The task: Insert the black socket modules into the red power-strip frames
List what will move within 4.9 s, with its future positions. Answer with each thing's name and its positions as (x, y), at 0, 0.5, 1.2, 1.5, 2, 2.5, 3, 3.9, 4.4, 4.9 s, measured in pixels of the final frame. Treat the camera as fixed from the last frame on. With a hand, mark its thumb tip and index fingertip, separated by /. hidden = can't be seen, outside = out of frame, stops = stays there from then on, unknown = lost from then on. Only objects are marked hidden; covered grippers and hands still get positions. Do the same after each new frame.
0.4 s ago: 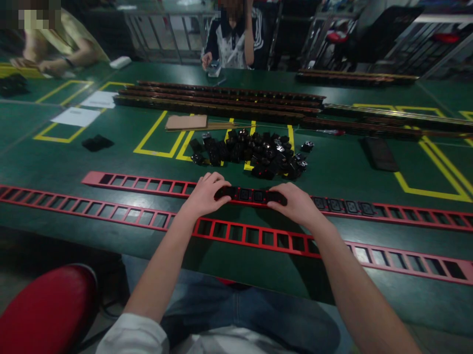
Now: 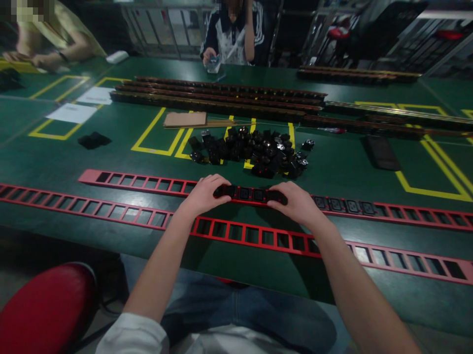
long red slotted frame: (279, 199) (279, 199) (279, 199) (279, 199) (288, 200) (311, 204) (316, 202) stops
black socket module: (230, 192) (230, 192) (229, 193) (228, 192) (238, 194) (263, 197) stops
black socket module: hidden hidden hidden hidden hidden hidden hidden (224, 172) (241, 188) (241, 192)
left hand: (228, 197)/(229, 187) (229, 196)/(229, 188) (230, 196)/(230, 187) (230, 197)/(230, 188) (234, 202)/(239, 188) (258, 205)/(262, 191) (241, 189)/(242, 178) (222, 178)/(229, 168) (241, 194)/(249, 182) (248, 195)/(250, 184)
right hand: (269, 201)/(268, 192) (268, 201)/(268, 192) (269, 200)/(268, 192) (269, 207)/(266, 190) (277, 207)/(273, 192) (270, 204)/(269, 193) (268, 202)/(266, 191) stops

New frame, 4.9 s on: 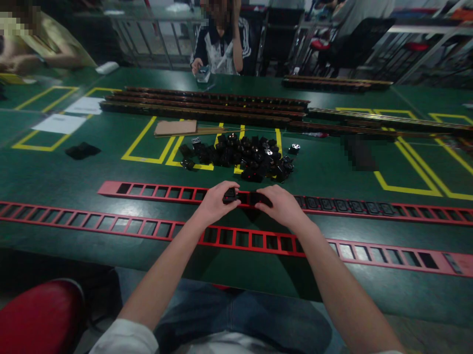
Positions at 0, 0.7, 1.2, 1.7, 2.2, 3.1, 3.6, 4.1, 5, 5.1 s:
black socket module: (231, 196) (238, 198) stops
left hand: (238, 199)/(240, 188) (243, 207)/(242, 193) (246, 202)/(246, 189) (247, 204)/(247, 190) (248, 205)/(247, 191) (247, 204)/(248, 189) (241, 200)/(243, 191) (240, 200)/(241, 192) (243, 202)/(241, 193) (243, 202)/(241, 193)

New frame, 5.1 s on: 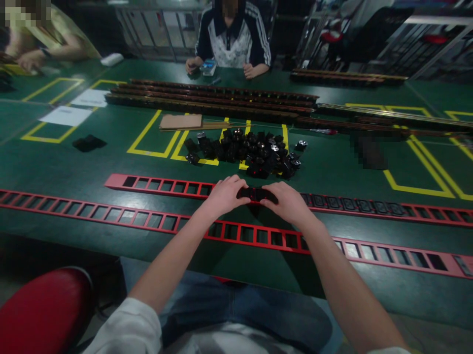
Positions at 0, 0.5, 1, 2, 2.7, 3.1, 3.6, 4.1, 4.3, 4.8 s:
black socket module: (192, 158) (193, 158) (215, 170) (222, 184) (226, 183) (229, 188) (231, 190) stops
left hand: (248, 200)/(246, 191) (203, 173)/(201, 155) (216, 177)/(216, 164) (228, 189)/(229, 175) (226, 188)/(234, 173) (233, 197)/(234, 183) (235, 200)/(236, 186) stops

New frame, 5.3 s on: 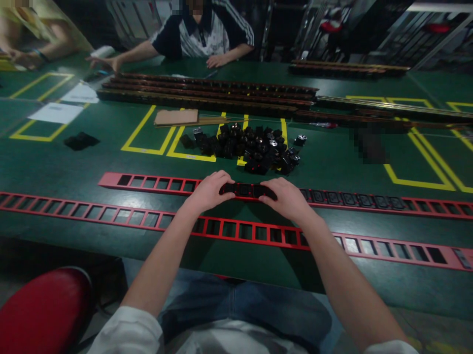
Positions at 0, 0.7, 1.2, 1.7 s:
black socket module: (187, 142) (187, 142) (186, 139) (191, 157)
left hand: (232, 193)/(234, 184) (233, 193)/(233, 185) (188, 144)/(186, 131) (196, 162)/(193, 153)

